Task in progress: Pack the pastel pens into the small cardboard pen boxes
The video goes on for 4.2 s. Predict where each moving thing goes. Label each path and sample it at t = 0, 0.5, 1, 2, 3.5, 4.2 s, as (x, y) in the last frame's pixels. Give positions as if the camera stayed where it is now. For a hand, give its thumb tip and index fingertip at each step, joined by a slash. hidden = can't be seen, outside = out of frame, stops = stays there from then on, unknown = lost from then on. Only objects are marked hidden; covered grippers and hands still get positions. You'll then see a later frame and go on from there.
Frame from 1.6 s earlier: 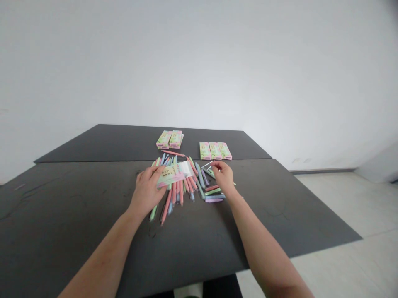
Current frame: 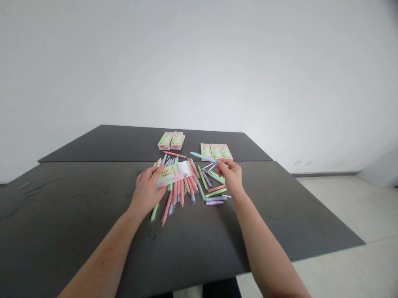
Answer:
small pastel cardboard pen box: (170, 175) (170, 176) (172, 177) (175, 178) (177, 180) (170, 173)
pastel blue pen: (204, 157) (198, 167) (200, 171) (192, 174) hidden hidden
left hand: (163, 183)/(164, 167) (162, 184)/(165, 168) (164, 185)/(169, 169) (165, 186)/(170, 170) (168, 186)/(174, 172) (163, 182)/(164, 165)
right hand: (218, 162)/(216, 164) (213, 166)/(213, 168) (207, 171)/(206, 170) (199, 176)/(198, 174) (195, 180)/(190, 178) (221, 166)/(217, 164)

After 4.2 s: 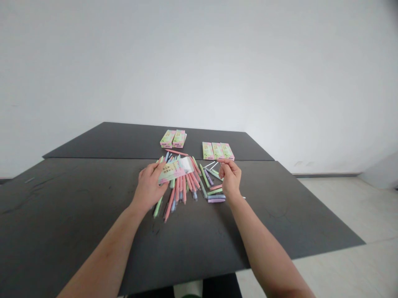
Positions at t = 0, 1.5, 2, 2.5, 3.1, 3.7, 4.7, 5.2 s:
small pastel cardboard pen box: (172, 171) (171, 171) (171, 171) (174, 174) (176, 175) stops
pastel blue pen: hidden (203, 175) (204, 170) (206, 164) (202, 166) (198, 168) (194, 168) (194, 170)
left hand: (165, 179)/(166, 163) (165, 180)/(166, 163) (165, 180)/(166, 164) (167, 181)/(170, 166) (168, 182)/(172, 166) (169, 183)/(174, 167) stops
right hand: (222, 164)/(218, 163) (210, 176)/(209, 176) unknown

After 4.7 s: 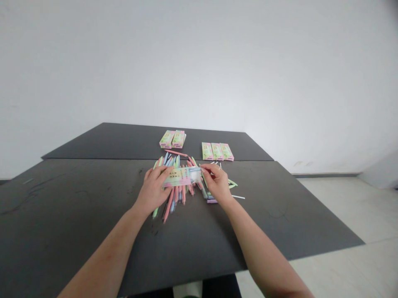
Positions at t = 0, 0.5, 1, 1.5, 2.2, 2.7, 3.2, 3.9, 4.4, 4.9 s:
pastel blue pen: (173, 204) (173, 204) (173, 204) (173, 204) (173, 204) (173, 204) hidden hidden hidden (189, 184)
right hand: (204, 171)/(200, 168) (201, 172)/(197, 170) (199, 174)/(195, 171) (199, 175)/(195, 173) (199, 177)/(192, 174) (185, 196)/(177, 196) (173, 212)/(168, 210) (173, 214)/(168, 211) (171, 214)/(165, 212) (196, 182)/(191, 179)

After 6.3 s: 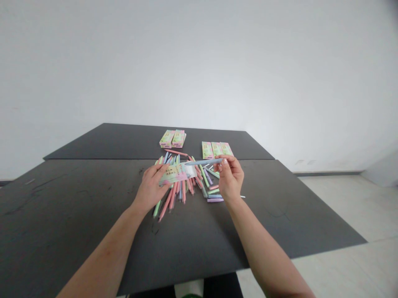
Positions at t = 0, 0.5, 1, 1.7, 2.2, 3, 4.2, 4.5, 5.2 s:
pastel blue pen: (205, 162) (203, 162) (201, 162) (197, 166) (193, 168) (193, 168) hidden hidden hidden
left hand: (168, 181)/(169, 166) (167, 181)/(169, 166) (167, 181)/(169, 165) (169, 181)/(172, 166) (170, 181)/(175, 167) (171, 181)/(175, 168) (171, 183)/(177, 169) (171, 183)/(178, 169) (171, 182)/(174, 166)
right hand: (224, 161)/(221, 159) (224, 160)/(221, 159) (220, 161)/(218, 159) (210, 164)/(208, 164) (202, 168)/(200, 167) (202, 171)/(198, 168) (198, 173)/(196, 172) (198, 174)/(194, 172) (202, 178)/(195, 174)

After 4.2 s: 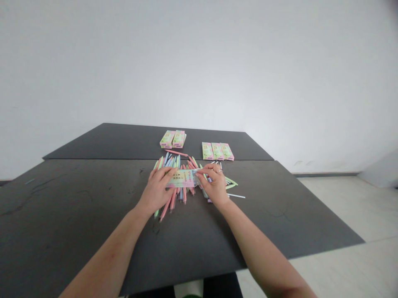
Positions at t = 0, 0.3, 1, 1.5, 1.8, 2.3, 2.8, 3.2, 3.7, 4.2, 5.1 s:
right hand: (199, 174)/(197, 173) (199, 175)/(195, 173) (203, 179)/(196, 175) (198, 178)/(193, 178) (196, 180)/(192, 179) (196, 180)/(194, 177) (196, 180)/(192, 171) (196, 180)/(190, 171) (197, 180)/(191, 169) (204, 174)/(196, 166) (199, 174)/(193, 164)

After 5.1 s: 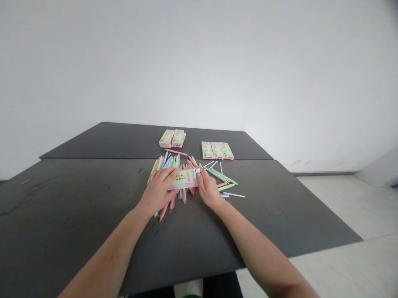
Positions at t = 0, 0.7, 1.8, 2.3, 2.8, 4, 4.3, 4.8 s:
left hand: (176, 186)/(181, 169) (177, 187)/(182, 169) (177, 185)/(178, 169) (176, 184)/(176, 168) (176, 185)/(177, 169) (175, 184)/(175, 167) stops
right hand: (199, 173)/(193, 164) (199, 175)/(194, 162) (197, 177)/(194, 162) (197, 177)/(193, 162) (196, 178)/(192, 161) (194, 179)/(190, 163) stops

